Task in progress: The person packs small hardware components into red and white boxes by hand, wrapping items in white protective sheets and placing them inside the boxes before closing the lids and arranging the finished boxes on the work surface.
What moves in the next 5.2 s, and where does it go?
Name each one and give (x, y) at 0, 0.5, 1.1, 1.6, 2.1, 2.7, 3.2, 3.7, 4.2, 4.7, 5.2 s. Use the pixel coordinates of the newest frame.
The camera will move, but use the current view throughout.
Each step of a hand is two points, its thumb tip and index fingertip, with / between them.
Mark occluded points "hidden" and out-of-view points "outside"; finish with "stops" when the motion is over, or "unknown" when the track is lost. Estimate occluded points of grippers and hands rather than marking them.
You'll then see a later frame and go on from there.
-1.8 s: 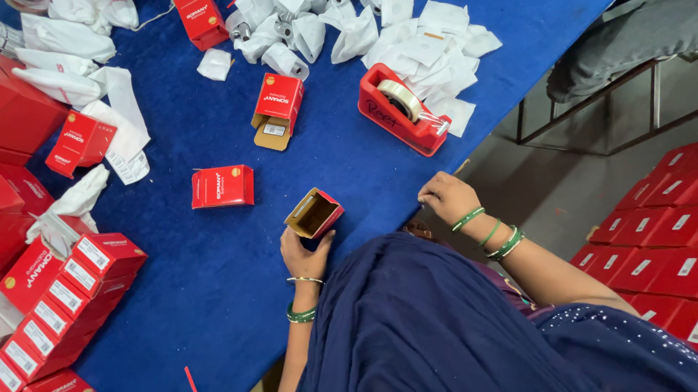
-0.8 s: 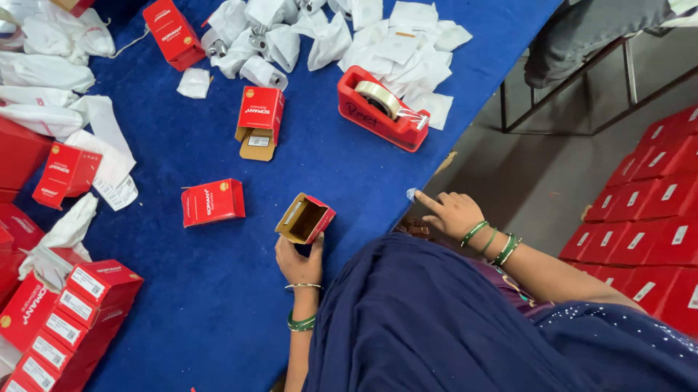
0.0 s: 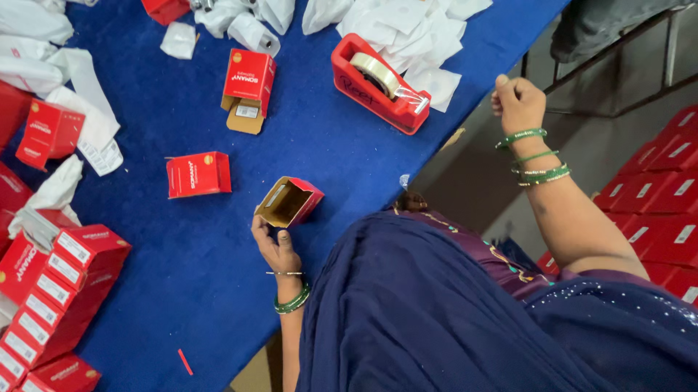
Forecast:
flat white pouch with round part: hidden (450, 33) (442, 22) (378, 155) (311, 232) (231, 262) stops
left hand: (284, 233)/(259, 209) (274, 254)/(252, 230) (240, 289)/(219, 277) (332, 260)/(297, 229) (322, 235)/(322, 226) (239, 258)/(229, 252) (241, 262)/(226, 253) (244, 272)/(231, 260) (224, 267)/(225, 258) (238, 264)/(224, 260) (245, 262)/(229, 258)
right hand: (499, 78)/(499, 93) (429, 49)/(437, 16) outside/(467, 5) (378, 129)/(378, 126) (328, 204)/(315, 183) (329, 150)/(325, 138) (328, 156)/(323, 152) (327, 156)/(324, 155) (329, 147)/(325, 139) (301, 120)/(314, 79) (257, 137)/(242, 109)

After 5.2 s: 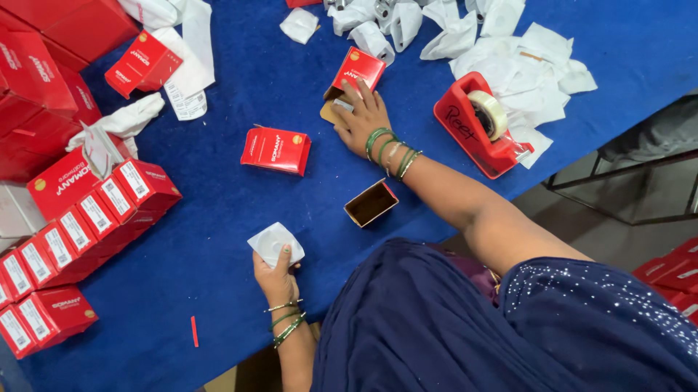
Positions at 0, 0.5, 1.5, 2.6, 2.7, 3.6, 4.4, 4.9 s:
red cardboard box with open flap: (354, 81) (350, 85) (316, 112) stops
flat white pouch with round part: (276, 244) (278, 244) (277, 247) (278, 245) (277, 246) (274, 241) (274, 241) (297, 224)
metal fitting in white wrap: (372, 41) (372, 41) (372, 41) (372, 41) (372, 41) (396, 146) (406, 174) (400, 175)
left hand: (287, 245)/(271, 236) (289, 245)/(274, 237) (289, 247)/(274, 242) (282, 246)/(273, 238) (282, 246)/(272, 237) (281, 242)/(271, 234) (280, 246)/(271, 237) (302, 235)/(297, 225)
right hand: (336, 131)/(333, 101) (343, 131)/(343, 96) (351, 143)/(352, 124) (366, 104)/(387, 69) (367, 85)/(397, 47) (406, 139)/(402, 132) (407, 170)/(406, 146) (403, 169)/(407, 157)

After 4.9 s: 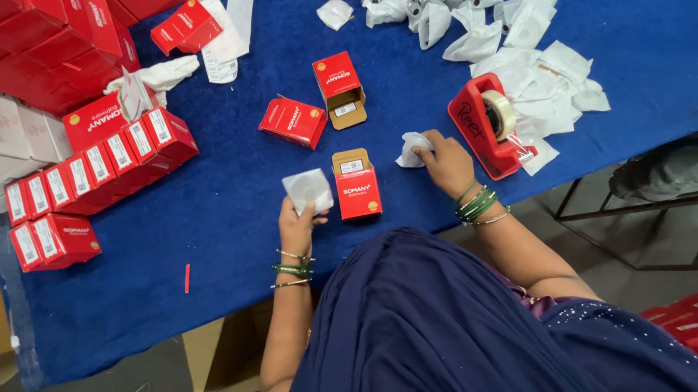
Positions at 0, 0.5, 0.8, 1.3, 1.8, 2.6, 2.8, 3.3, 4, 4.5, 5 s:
red cardboard box: (356, 186) (356, 186) (356, 186) (356, 186) (356, 186) (366, 183) (370, 184) (386, 190) (357, 180) (346, 187) (356, 187)
flat white pouch with round part: (308, 191) (363, 173) (388, 184) (387, 176) (386, 179) (361, 155) (378, 153) (375, 197) (354, 193) (343, 192) (346, 196)
metal fitting in white wrap: (413, 149) (417, 143) (414, 146) (410, 140) (404, 158) (375, 144) (391, 145) hidden hidden hidden hidden
left hand: (311, 201)/(307, 192) (352, 182)/(352, 165) (374, 190)/(368, 169) (373, 186)/(369, 166) (373, 189)/(368, 170) (375, 213)/(333, 184) (372, 212)/(330, 185) (382, 222)/(359, 188) (361, 212)/(342, 184) (353, 210)/(334, 186) (324, 200)/(334, 177)
right hand: (416, 148)/(421, 138) (424, 137)/(429, 142) (416, 143)/(417, 146) (416, 143)/(408, 131) (397, 172)/(395, 162) (368, 154)/(375, 140) (382, 155)/(392, 143) (391, 204)/(378, 190) (349, 223)/(350, 204) (362, 175)/(352, 158) (352, 185)/(342, 178)

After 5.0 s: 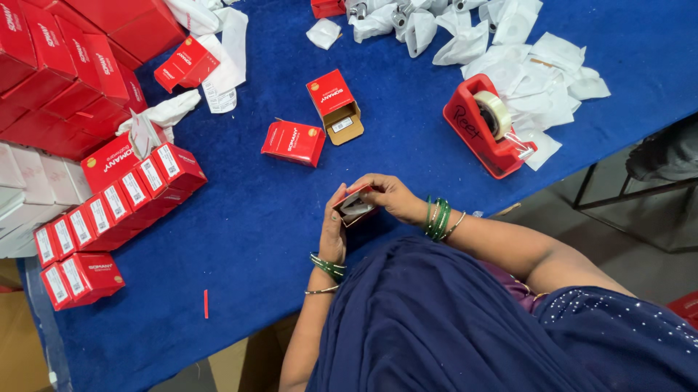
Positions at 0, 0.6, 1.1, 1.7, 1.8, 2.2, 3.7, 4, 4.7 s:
red cardboard box: (356, 205) (359, 215) (362, 211) (370, 209) (372, 208) (369, 191) (366, 195) (365, 198) (364, 201)
strip of clear tape: hidden hidden hidden hidden hidden hidden (523, 137) (526, 144) (528, 153)
left hand: (334, 213)/(343, 189) (350, 212)/(355, 201) (364, 227)/(359, 203) (371, 224)/(365, 210) (373, 225)/(365, 211) (368, 207)/(363, 197) (367, 208)/(366, 199) (368, 209)/(366, 201) (366, 213)/(363, 204)
right hand: (361, 196)/(351, 190) (371, 213)/(360, 210) (376, 220)/(364, 208) (379, 223)/(373, 214) (384, 222)/(374, 215) (383, 212)/(371, 201) (529, 129)/(520, 133) (538, 142)/(531, 147) (535, 156)/(536, 153)

